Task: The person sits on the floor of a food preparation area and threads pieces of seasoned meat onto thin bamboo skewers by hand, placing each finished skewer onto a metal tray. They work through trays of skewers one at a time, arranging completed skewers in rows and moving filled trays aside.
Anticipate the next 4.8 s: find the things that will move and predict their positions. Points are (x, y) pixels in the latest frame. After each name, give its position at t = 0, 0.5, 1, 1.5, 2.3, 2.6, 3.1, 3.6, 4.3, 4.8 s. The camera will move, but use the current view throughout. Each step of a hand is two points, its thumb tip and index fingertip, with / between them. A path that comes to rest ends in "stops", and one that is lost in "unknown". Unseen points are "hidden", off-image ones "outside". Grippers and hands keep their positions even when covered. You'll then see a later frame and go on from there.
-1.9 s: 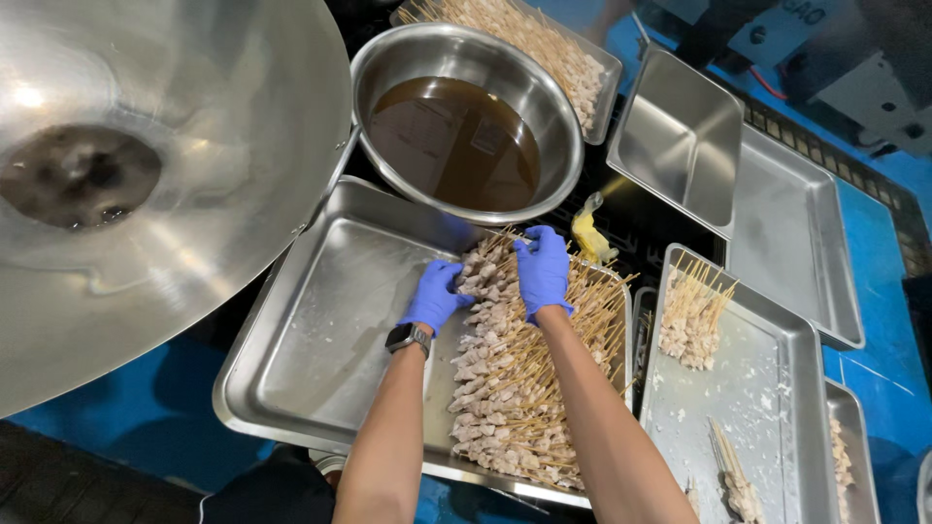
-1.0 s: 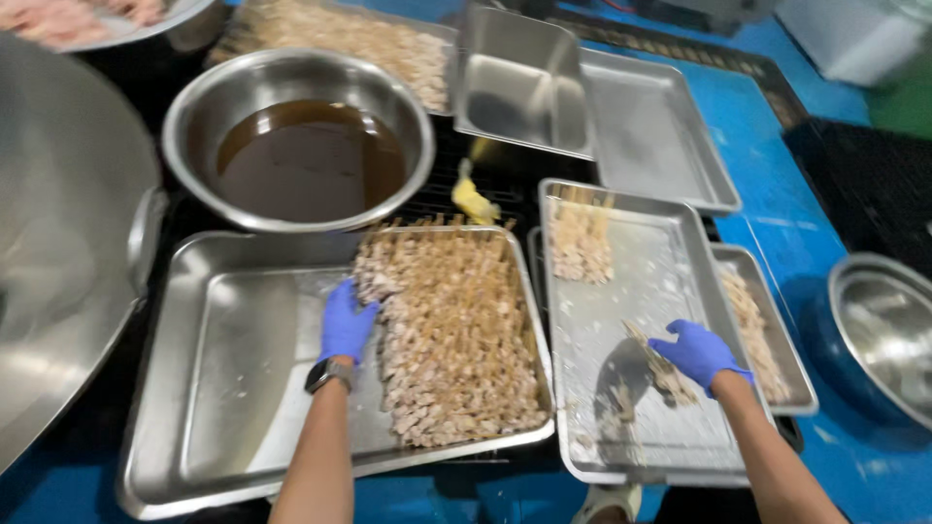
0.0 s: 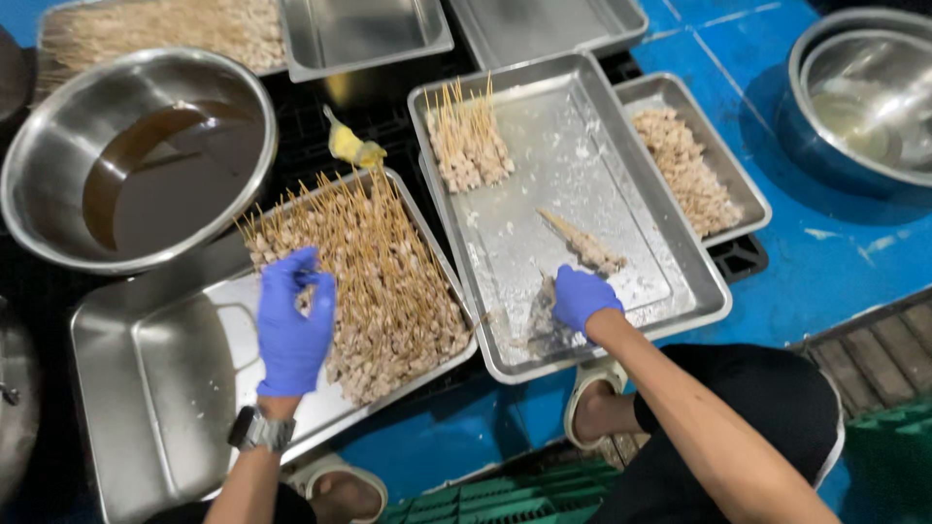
single meat skewer: (552, 290) (568, 266) (596, 253) (598, 259) (586, 256) (594, 245) (589, 248) (568, 237) (561, 237) (560, 236)
small piece of meat: hidden hidden hidden hidden (517, 256) (509, 247) (503, 242) (495, 231) stops
left hand: (326, 279)/(309, 254) (516, 347)/(520, 345) (491, 319)/(485, 305) (539, 301)/(527, 294) (514, 264)/(513, 247) (509, 259)/(505, 241) (502, 254)/(502, 233) (487, 238)/(490, 221) (476, 230)/(481, 214) (482, 229)/(483, 213)
right hand: (552, 292)/(565, 282) (560, 262)/(577, 261) (594, 254)/(598, 248) (606, 261)/(598, 257) (591, 250)/(584, 243) (596, 244)/(595, 234) (591, 248)/(588, 237) (588, 241)/(588, 230) (585, 242)/(581, 230) (581, 244)/(578, 234)

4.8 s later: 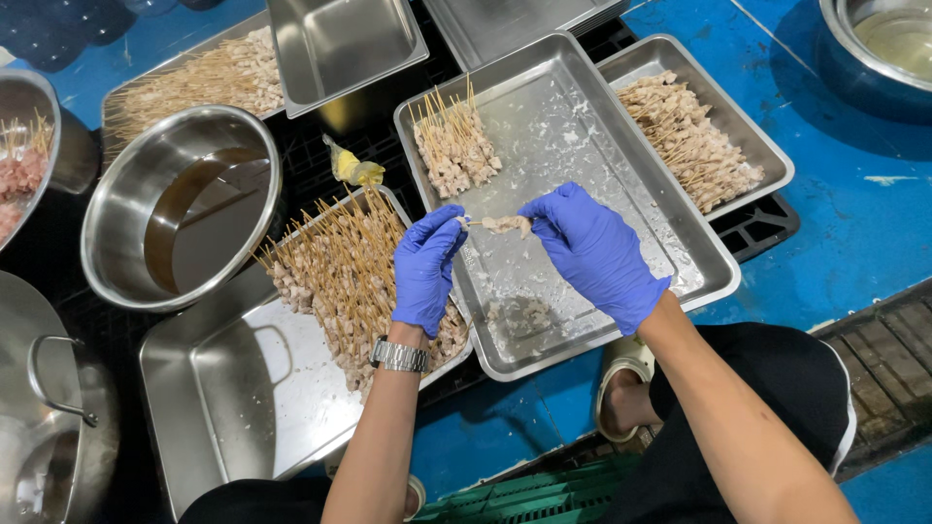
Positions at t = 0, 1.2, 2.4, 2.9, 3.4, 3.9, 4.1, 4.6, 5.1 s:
single meat skewer: (505, 223) (500, 220) (431, 226) (274, 299) hidden hidden hidden hidden hidden
left hand: (452, 227)/(452, 211) (464, 223)/(459, 205) (452, 257)/(456, 252) (280, 310)/(274, 308) (300, 293)/(299, 295) (304, 300)/(303, 286) (308, 300)/(310, 285) (319, 317)/(320, 327) (308, 286)/(305, 275)
right hand: (532, 226)/(529, 217) (534, 229)/(522, 211) (467, 258)/(454, 252) (462, 273)/(453, 264) (454, 264)/(451, 260) (460, 258)/(457, 251) (466, 255)/(463, 250) (530, 207)/(542, 189) (558, 246)/(577, 228)

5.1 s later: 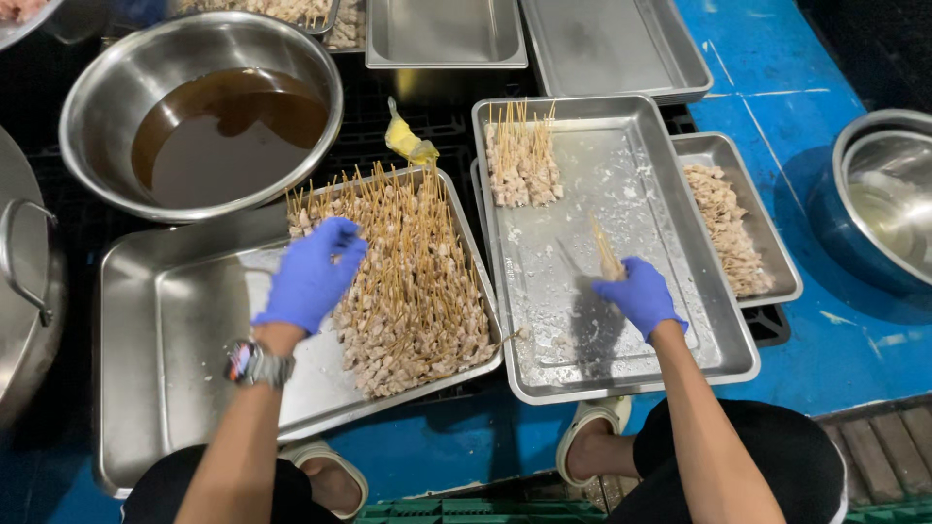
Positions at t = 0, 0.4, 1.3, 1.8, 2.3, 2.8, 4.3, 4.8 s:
small bundle of meat skewers: (610, 263) (481, 271) (453, 288) (461, 284) (462, 287) (457, 285) (466, 278) (453, 278)
left hand: (366, 247)/(359, 234) (478, 303)/(479, 284) (449, 286)/(456, 274) (462, 299)/(455, 281) (469, 298)/(460, 287) (469, 298)/(462, 286) (446, 282)/(462, 265) (449, 284)/(450, 268)
right hand: (597, 288)/(615, 277) (497, 300)/(490, 276) (478, 281)/(465, 275) (473, 311)/(468, 278) (474, 312)/(468, 281) (470, 312)/(469, 284) (478, 294)/(476, 264) (468, 297)/(463, 263)

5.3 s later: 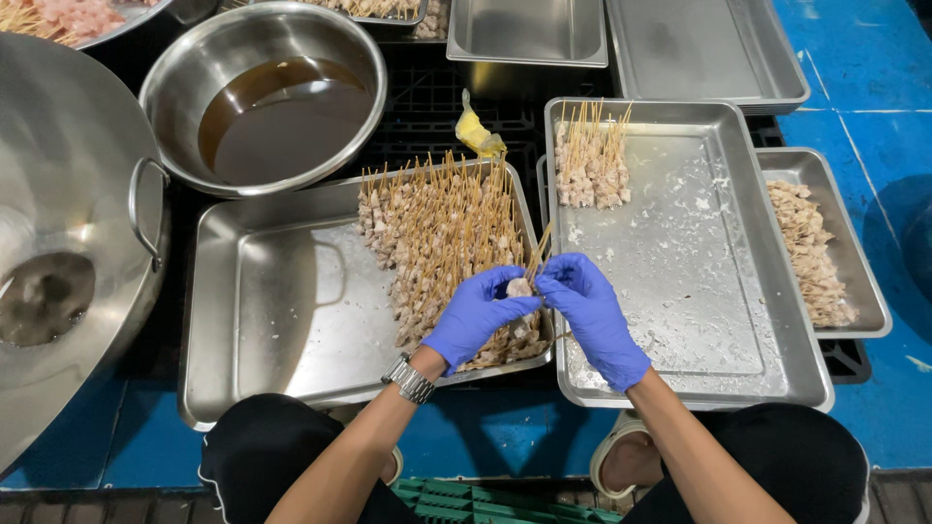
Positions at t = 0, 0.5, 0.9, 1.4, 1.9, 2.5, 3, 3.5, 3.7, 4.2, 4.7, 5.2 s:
small bundle of meat skewers: (523, 285) (528, 295) (530, 294) (532, 277) (516, 273) (542, 272) (540, 274) (541, 280) (540, 280) (555, 275) (552, 280) (540, 288)
left hand: (533, 304)/(528, 277) (534, 303)/(528, 283) (526, 294)/(531, 283) (528, 292)/(538, 277) (488, 258)/(511, 256) (521, 289)/(522, 269) (515, 284)/(520, 269) (511, 282)/(519, 267) (510, 280)/(516, 265) (525, 297)/(526, 270) (513, 283)/(516, 266) (490, 260)/(516, 256)
right hand: (547, 283)/(547, 273) (549, 278)/(546, 283) (559, 271)/(554, 277) (568, 256)/(557, 264) (567, 262)/(545, 253) (538, 287)/(544, 279) (542, 278)/(539, 273) (546, 272)/(538, 274) (537, 290)/(536, 274) (549, 278)/(549, 264) (558, 266)/(554, 256) (580, 251)/(553, 262)

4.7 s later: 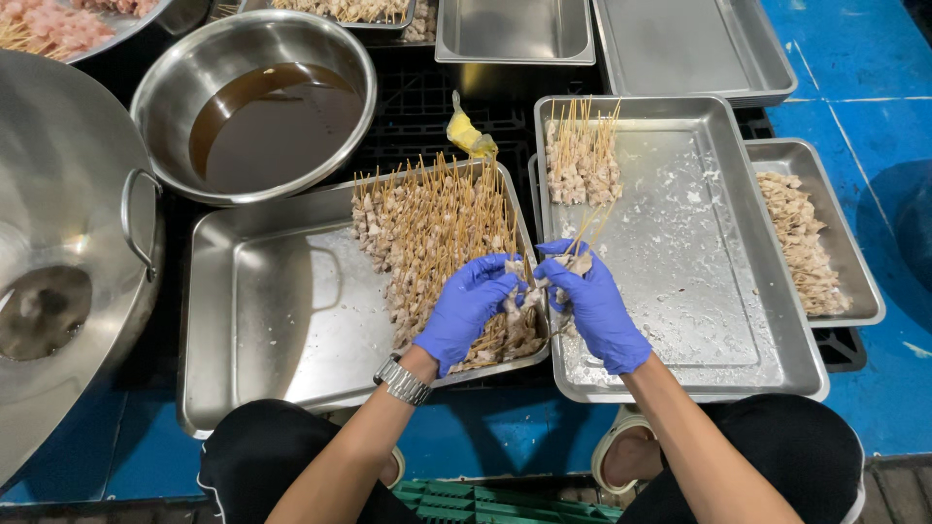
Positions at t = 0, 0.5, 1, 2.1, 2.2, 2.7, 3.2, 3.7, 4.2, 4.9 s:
small bundle of meat skewers: (545, 277) (534, 285) (520, 296) (511, 233) (511, 228) (297, 224) (377, 250) hidden hidden hidden
left hand: (506, 281)/(510, 264) (483, 259)/(509, 254) (510, 277)/(522, 268) (499, 249)/(513, 247) (454, 235)/(473, 230) (318, 207)/(327, 220) (391, 254)/(364, 241) (397, 270)/(366, 246) (385, 258)/(367, 242) (388, 265)/(369, 255)
right hand: (550, 263)/(546, 253) (572, 247)/(546, 259) (528, 271)/(528, 263) (514, 232)/(509, 213) (497, 219)/(494, 201) (576, 226)/(569, 209) (565, 257)/(553, 240) (556, 256)/(548, 245) (550, 256)/(543, 245) (539, 259)/(530, 248)

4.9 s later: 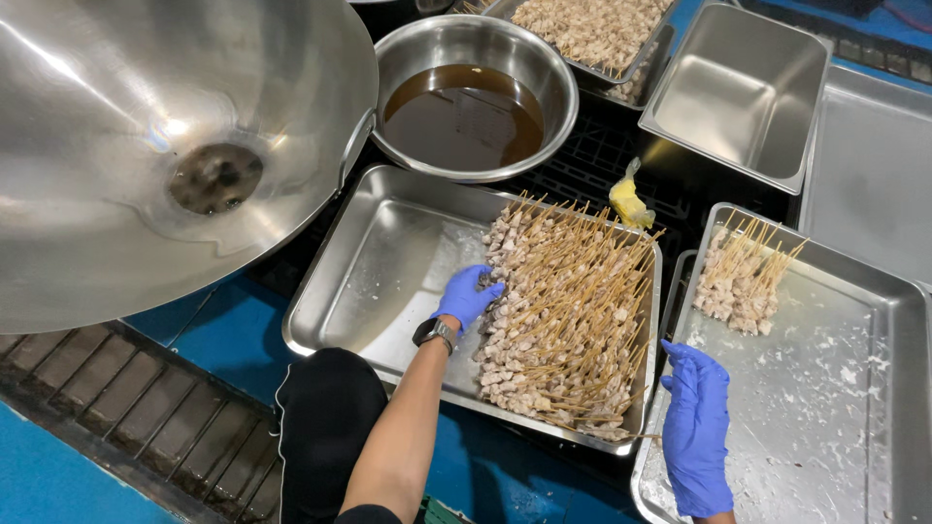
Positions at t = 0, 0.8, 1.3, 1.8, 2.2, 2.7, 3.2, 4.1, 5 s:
large bunch of meat skewers: (743, 278) (743, 278) (743, 278) (743, 278) (743, 278) (754, 275) (760, 368) (737, 436) (737, 439)
left hand: (506, 287)/(491, 269) (508, 286)/(498, 254) (499, 276)/(485, 256) (537, 246)/(513, 218) (593, 315)/(586, 279) (592, 317)/(587, 277) (597, 330)/(592, 291) (619, 438)/(623, 414) (610, 427)/(615, 403)
right hand: (684, 366)/(674, 349) (672, 367)/(662, 348) (687, 362)/(677, 346) (806, 363)/(811, 365) (748, 293)/(803, 301) (748, 275)/(741, 281) (761, 379)/(762, 394) (764, 450)/(759, 442) (741, 435)/(776, 437)

